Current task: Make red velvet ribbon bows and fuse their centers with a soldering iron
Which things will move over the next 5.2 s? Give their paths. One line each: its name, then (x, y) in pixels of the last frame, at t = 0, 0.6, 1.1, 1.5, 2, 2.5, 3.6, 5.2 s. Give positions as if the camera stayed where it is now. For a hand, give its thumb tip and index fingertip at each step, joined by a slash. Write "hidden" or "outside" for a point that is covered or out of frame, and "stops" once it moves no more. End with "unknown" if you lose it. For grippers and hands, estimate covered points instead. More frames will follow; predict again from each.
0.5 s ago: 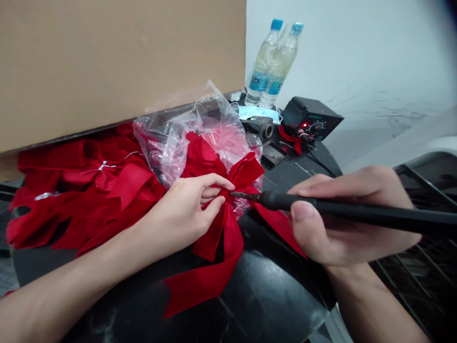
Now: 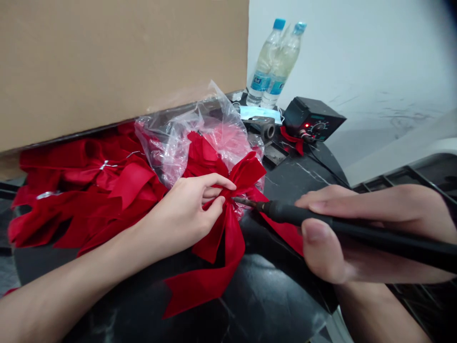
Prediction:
black soldering iron: (328, 225) (324, 225) (322, 223) (329, 167) (334, 129) (291, 129) (285, 133) (285, 133)
red velvet bow: (228, 205) (229, 205) (230, 205) (228, 201) (228, 197) (227, 196) (231, 219) outside
left hand: (231, 199)/(238, 192) (232, 199)/(239, 191) (231, 199)/(238, 192) (230, 198)/(234, 190) (227, 195)/(233, 187) (222, 196)/(233, 188) (233, 217)/(227, 198) outside
right hand: (296, 214)/(301, 213) (287, 213)/(296, 213) (277, 214)/(290, 210) unknown

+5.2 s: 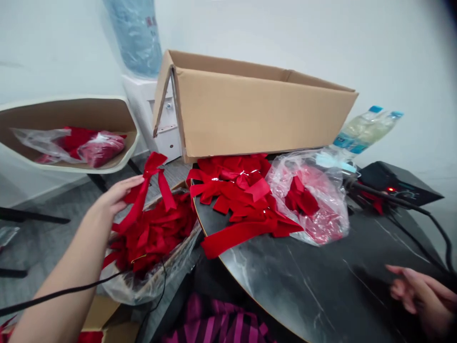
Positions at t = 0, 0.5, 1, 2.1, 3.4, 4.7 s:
red velvet bow: (149, 181) (178, 190) hidden hidden hidden hidden
red velvet bow with silver tie: (261, 227) (261, 227) (261, 227) (301, 242) hidden (318, 244)
short red velvet strip: hidden hidden hidden hidden (306, 190) (317, 188)
left hand: (149, 181)/(150, 179) (179, 183)/(179, 184) (166, 187)/(165, 189) (316, 197)/(318, 223) unknown

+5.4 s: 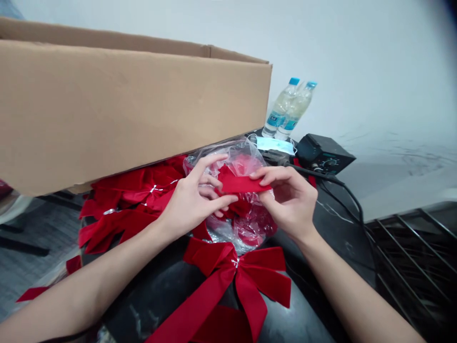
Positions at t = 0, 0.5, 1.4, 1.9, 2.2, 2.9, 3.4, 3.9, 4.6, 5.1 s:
red velvet bow with silver tie: (236, 267) (236, 267) (236, 267) (236, 267) (236, 267) (237, 289) outside (288, 310) (280, 256) (277, 253)
short red velvet strip: (241, 183) (239, 183) (237, 195) (237, 201) (239, 206) (301, 283) outside outside (334, 258) (299, 257)
left hand: (236, 198)/(228, 163) (231, 198)/(231, 186) (234, 197)/(233, 188) (236, 203)/(236, 189) (240, 212)/(241, 202) (222, 280)/(231, 276) (253, 316)/(242, 313) outside/(285, 290) (287, 248)/(278, 241) (286, 239)/(274, 238)
right hand: (258, 189)/(261, 184) (249, 198)/(252, 191) (237, 200)/(235, 200) (239, 205)/(236, 205) (241, 209)/(240, 212) (295, 281)/(298, 294) outside outside (342, 265)/(347, 274) (305, 276)/(298, 285)

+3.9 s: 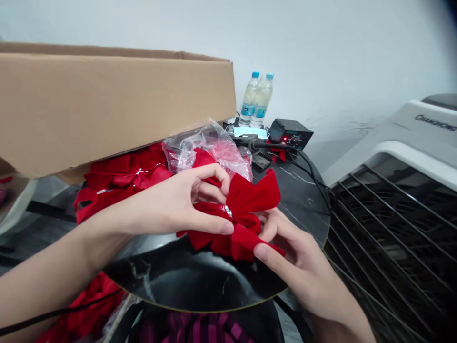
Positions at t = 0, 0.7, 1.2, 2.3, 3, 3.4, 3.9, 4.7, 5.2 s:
red velvet bow with silver tie: (232, 215) (234, 194) (234, 195) (233, 197) (234, 195) (235, 195) (234, 194) (235, 199) (236, 204)
short red velvet strip: (251, 242) (274, 191) (247, 190) (236, 187) (238, 187) (238, 188) (237, 188) (237, 195) (238, 203)
left hand: (232, 229)/(224, 197) (236, 184)/(233, 184) (239, 182)/(232, 185) (235, 178)/(230, 187) (236, 179)/(235, 184) (237, 178)/(235, 182) (238, 182)/(236, 182) (235, 187)/(233, 188) (233, 196)/(227, 192)
right hand: (254, 245)/(261, 256) (279, 194)/(282, 199) (249, 200)/(247, 209) (240, 196)/(238, 202) (243, 196)/(242, 206) (242, 197)/(241, 209) (241, 198)/(243, 210) (237, 205)/(241, 215) (239, 209)/(248, 219)

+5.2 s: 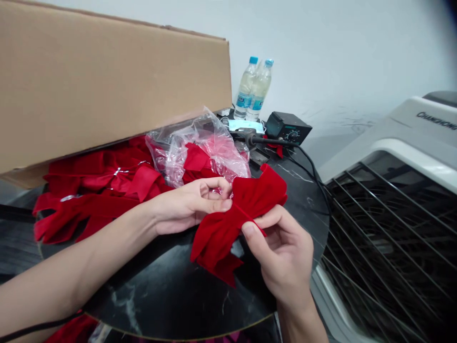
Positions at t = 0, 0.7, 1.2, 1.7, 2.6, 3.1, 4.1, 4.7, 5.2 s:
red velvet bow with silver tie: (238, 213) (239, 211) (254, 205) (246, 227) (232, 201) (236, 205) (232, 202) (230, 209) (229, 206)
short red velvet strip: (241, 212) (244, 209) (255, 205) (252, 204) (247, 202) (246, 204) (245, 207) (240, 215) (240, 216)
left hand: (236, 204)/(227, 198) (243, 219)/(236, 215) (245, 211)/(232, 205) (241, 221)/(230, 226) (236, 191)/(228, 196) (245, 204)/(233, 208) (242, 191)/(233, 202) (236, 195)/(230, 211) (237, 195)/(233, 211)
right hand: (243, 221)/(254, 233) (246, 217)/(253, 225) (262, 215)/(264, 217) unknown

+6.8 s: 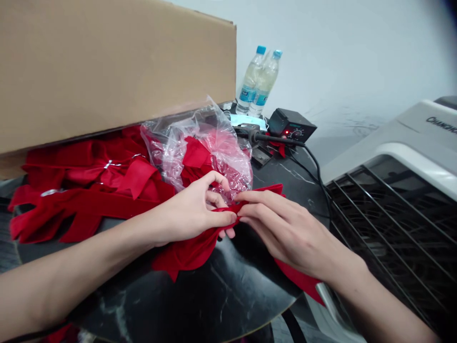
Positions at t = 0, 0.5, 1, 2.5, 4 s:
red velvet bow with silver tie: (234, 215) (237, 219) (237, 219) (236, 201) (231, 196)
short red velvet strip: (236, 212) (237, 217) (236, 215) (243, 200) (242, 189)
left hand: (246, 219)/(229, 194) (247, 227)/(237, 203) (249, 223)/(239, 197) (246, 206)/(234, 202) (241, 200)/(230, 193)
right hand: (250, 220)/(240, 217) (244, 218)/(240, 212) (245, 216)/(231, 215) (255, 211)/(249, 205) (233, 209)/(237, 203)

